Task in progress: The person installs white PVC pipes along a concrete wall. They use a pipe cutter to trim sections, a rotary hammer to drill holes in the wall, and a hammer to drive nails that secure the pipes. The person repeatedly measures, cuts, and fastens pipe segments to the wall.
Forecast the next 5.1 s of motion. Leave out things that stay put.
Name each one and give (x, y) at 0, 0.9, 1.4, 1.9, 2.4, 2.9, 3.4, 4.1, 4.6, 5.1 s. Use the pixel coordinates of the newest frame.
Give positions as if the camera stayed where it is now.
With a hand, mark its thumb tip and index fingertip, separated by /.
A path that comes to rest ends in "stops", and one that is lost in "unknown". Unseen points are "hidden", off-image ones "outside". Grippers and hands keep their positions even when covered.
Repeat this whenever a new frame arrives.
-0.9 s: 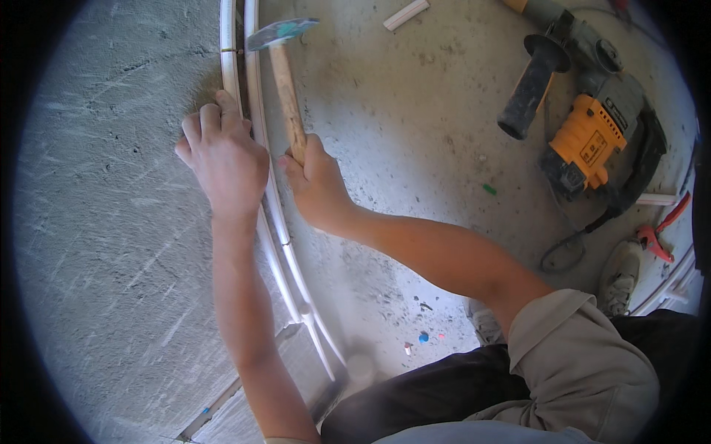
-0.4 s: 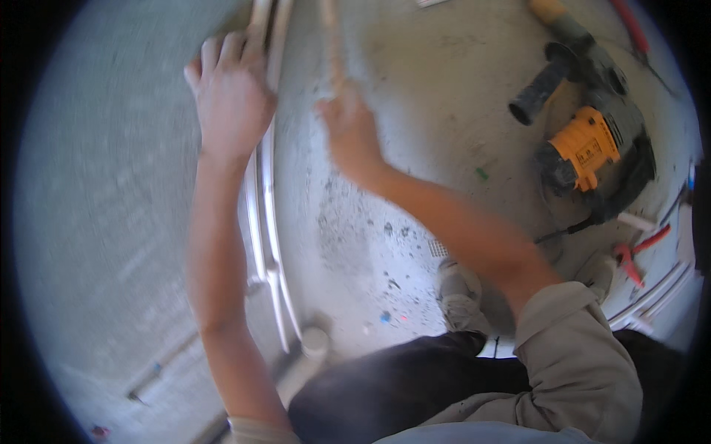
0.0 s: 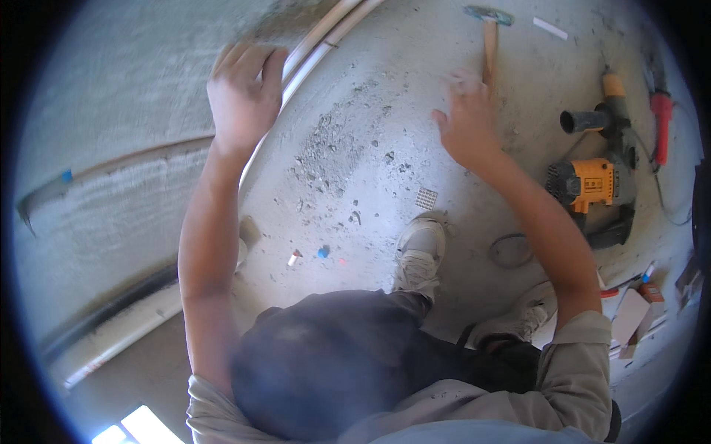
white branched pipe assembly with tee fitting: (247, 142) (247, 142) (247, 142) (245, 142) (246, 144) (244, 166) (260, 193) (161, 298) (156, 345) (210, 428)
left hand: (279, 54)/(277, 50) (334, 346)/(331, 333) (248, 212)/(258, 201) (230, 198)/(218, 195) (236, 200)/(230, 204) (223, 211)/(218, 215) (247, 226)/(241, 229) (181, 291)/(193, 264) (172, 323)/(172, 307) (200, 369)/(186, 360)
right hand: (442, 107)/(445, 78) (317, 167)/(319, 163) (326, 146)/(333, 141) (272, 132)/(284, 124) (274, 131)/(275, 131) (268, 95)/(278, 94) (256, 177)/(267, 172) (202, 291)/(219, 284) outside outside/(382, 435)

